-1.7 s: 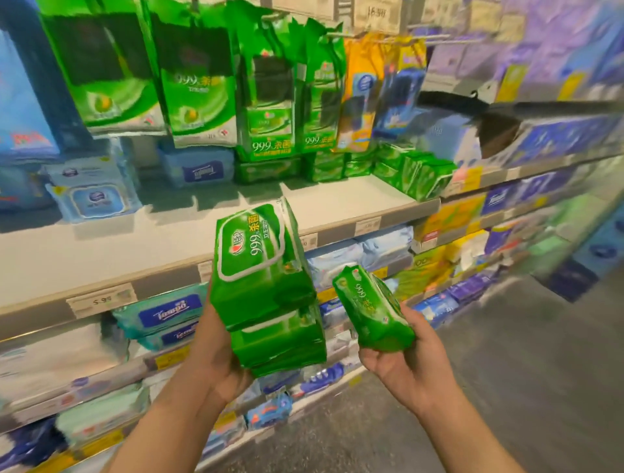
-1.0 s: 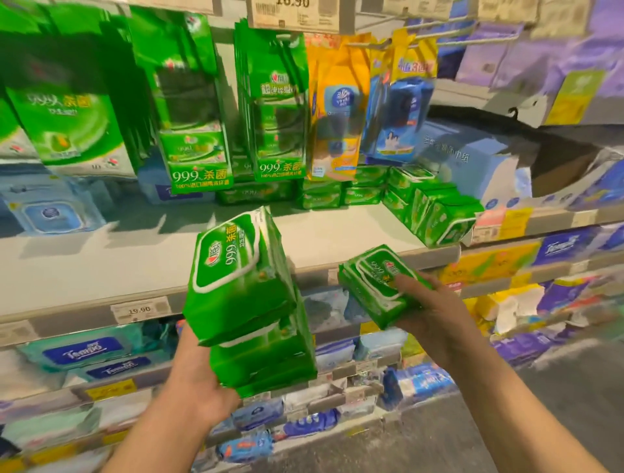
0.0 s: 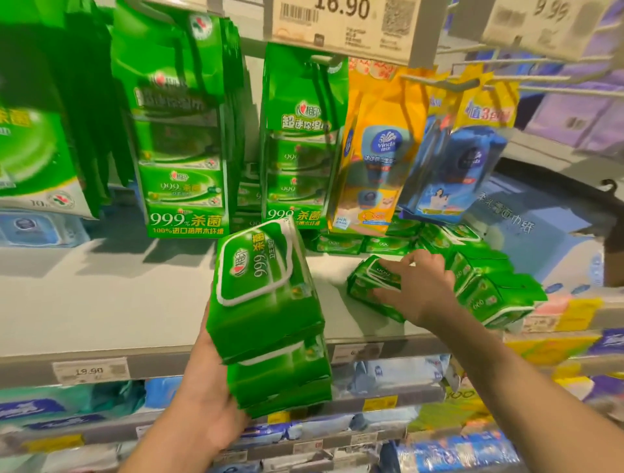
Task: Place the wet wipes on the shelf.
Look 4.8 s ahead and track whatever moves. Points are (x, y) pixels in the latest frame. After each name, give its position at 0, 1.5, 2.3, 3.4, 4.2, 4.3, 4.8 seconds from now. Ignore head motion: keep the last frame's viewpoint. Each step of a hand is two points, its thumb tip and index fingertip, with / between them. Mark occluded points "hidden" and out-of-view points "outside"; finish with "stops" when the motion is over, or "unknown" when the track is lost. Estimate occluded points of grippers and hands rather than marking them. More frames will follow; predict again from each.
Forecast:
green wet wipes pack: (380, 286) (501, 276) stops
green wet wipes pack: (263, 288) (350, 303) (370, 281) (345, 257) (381, 260) stops
green wet wipes pack: (279, 371) (354, 383) (302, 324) (312, 323) (336, 329) (347, 331) (410, 278)
green wet wipes pack: (288, 399) (349, 408) (313, 379) (318, 378) (334, 388) (343, 391) (320, 333)
left hand: (252, 295)/(283, 303) (291, 289)/(331, 294) (264, 279)/(294, 283) (279, 281)/(305, 285) (306, 285)/(328, 294) (317, 282)/(330, 295) (332, 295)/(309, 294)
right hand: (371, 288)/(383, 256) (341, 244)/(330, 264) (374, 267)/(379, 253) (341, 261)/(349, 244) (351, 269)/(337, 280) (344, 289)/(335, 293) (421, 265)/(411, 273)

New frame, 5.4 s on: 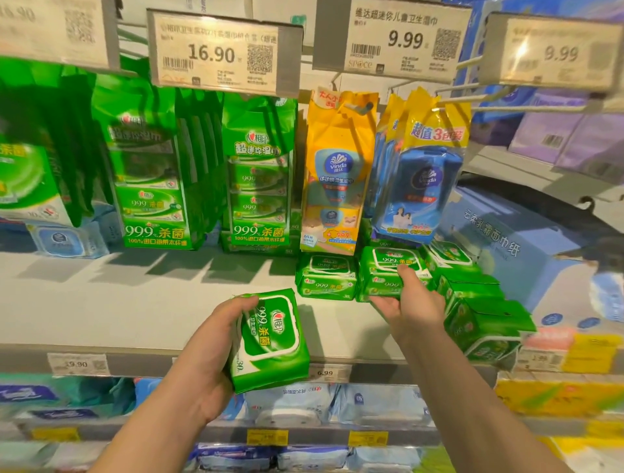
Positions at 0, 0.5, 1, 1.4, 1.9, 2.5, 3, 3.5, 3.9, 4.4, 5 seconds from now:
green wet wipes pack: (268, 338) (274, 336) (291, 329) (310, 308) (327, 282) (332, 266) (336, 265) (338, 265) (338, 265) hidden hidden
left hand: (264, 303)/(276, 311) (264, 299)/(279, 304) (275, 297)/(290, 297) (293, 283)/(293, 283) (310, 271)/(306, 276) (318, 263)/(306, 262) (321, 265)/(306, 265) (299, 292)/(270, 280) (190, 373)/(141, 345) outside unknown
right hand: (396, 262)/(424, 284) (394, 263)/(393, 283) (384, 277)/(381, 286) (332, 298)/(326, 322) (344, 275)/(351, 279) (347, 273)/(386, 254) (360, 275)/(381, 251) (336, 301)/(335, 287) (243, 346)/(239, 318) outside unknown

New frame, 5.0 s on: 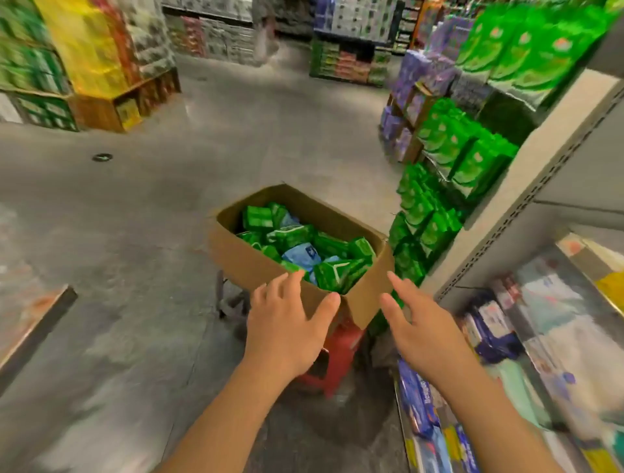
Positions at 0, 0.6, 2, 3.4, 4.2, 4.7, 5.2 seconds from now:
green wet wipes pack: (257, 217) (257, 217) (256, 213) (255, 205) (236, 211) (246, 212) (261, 197)
green wet wipes pack: (279, 214) (279, 214) (279, 214) (279, 214) (273, 215) (274, 186) (262, 186)
left hand: (333, 294)/(301, 268) (289, 191)/(265, 182) (237, 184)/(236, 181) (256, 194)/(255, 202) (234, 201)/(233, 199) (241, 196)/(246, 201) (256, 173)/(268, 181)
right hand: (383, 292)/(388, 266) (340, 200)/(340, 189) (257, 230)/(261, 203) (274, 209)/(268, 220) (269, 212)/(284, 211) (270, 192)/(277, 175) (277, 195)/(267, 176)

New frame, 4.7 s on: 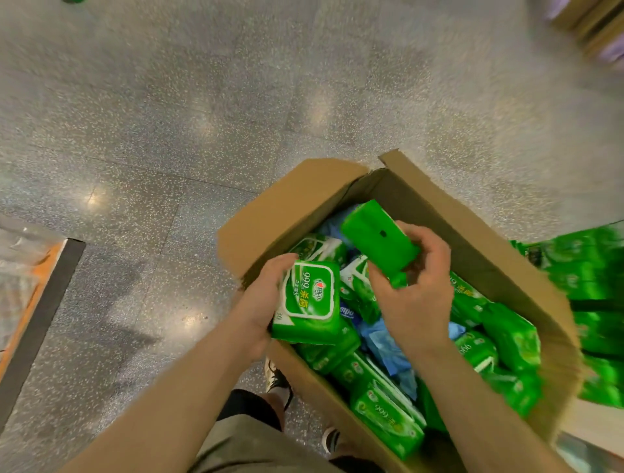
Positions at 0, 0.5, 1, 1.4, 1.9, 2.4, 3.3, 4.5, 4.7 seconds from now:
green wet wipes pack: (308, 301) (357, 320) (313, 273) (300, 289) (303, 293) (385, 335) outside hidden hidden
green wet wipes pack: (380, 237) (361, 265) (301, 214) (291, 232) (299, 237) (406, 275) hidden hidden hidden
green wet wipes pack: (331, 351) (331, 351) (331, 351) (324, 342) (344, 346) (463, 388) hidden hidden hidden
left hand: (297, 257)/(307, 257) (344, 236)/(374, 248) (290, 182)/(319, 187) (282, 206)/(303, 209) (283, 212)/(312, 219) (398, 244)/(406, 242) unknown
right hand: (370, 265)/(401, 232) (401, 320)/(386, 280) (344, 327)/(358, 314) (325, 317)/(336, 318) (350, 335)/(368, 307) (509, 403)/(490, 345) unknown

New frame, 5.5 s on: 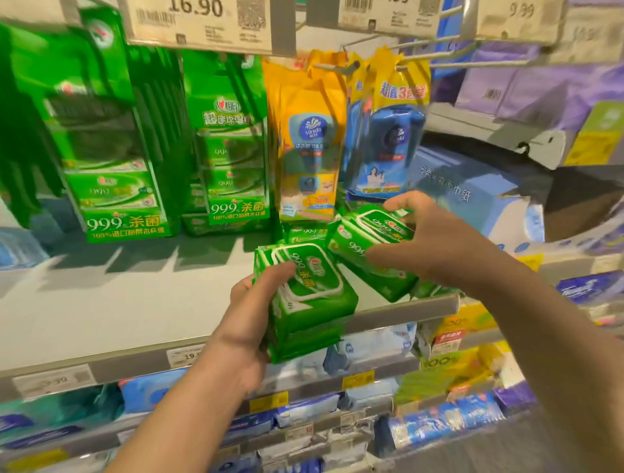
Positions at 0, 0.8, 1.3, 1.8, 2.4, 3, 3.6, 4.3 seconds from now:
green wet wipes pack: (307, 341) (276, 310) (273, 311) (281, 319) (295, 326) (239, 285) (240, 285) (262, 283)
green wet wipes pack: (305, 285) (274, 266) (274, 267) (284, 271) (290, 268) (322, 264) (309, 269) (314, 262)
green wet wipes pack: (375, 250) (361, 266) (365, 262) (385, 272) stops
left hand: (298, 268)/(308, 274) (259, 250)/(278, 257) (260, 249)/(285, 261) (272, 253)/(295, 260) (286, 255)/(278, 260) (247, 266)/(228, 258) (247, 268)/(229, 262) (257, 263)/(249, 260)
right hand: (367, 257)/(380, 209) (364, 286)/(352, 249) (374, 281)/(363, 247) (324, 226)/(331, 234) (269, 291)/(299, 217) (321, 277)/(324, 236) (318, 294)/(301, 258) (318, 275)/(312, 255)

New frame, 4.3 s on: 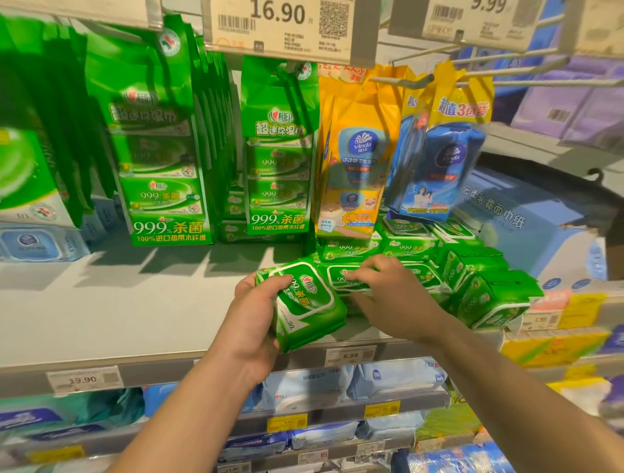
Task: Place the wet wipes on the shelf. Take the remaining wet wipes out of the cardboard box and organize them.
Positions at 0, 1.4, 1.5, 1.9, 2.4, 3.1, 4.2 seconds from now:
green wet wipes pack: (302, 301) (426, 261) (424, 262) (421, 261) (430, 264) (428, 295) hidden
left hand: (293, 278)/(284, 274) (434, 278)/(392, 261) (433, 280)/(396, 261) (452, 294)/(401, 259) (436, 286)/(415, 278) (247, 395)/(197, 337) unknown
right hand: (352, 295)/(346, 273) (429, 295)/(406, 237) (428, 293)/(407, 236) (422, 294)/(411, 233) (409, 279)/(409, 245) (264, 360)/(263, 314) unknown

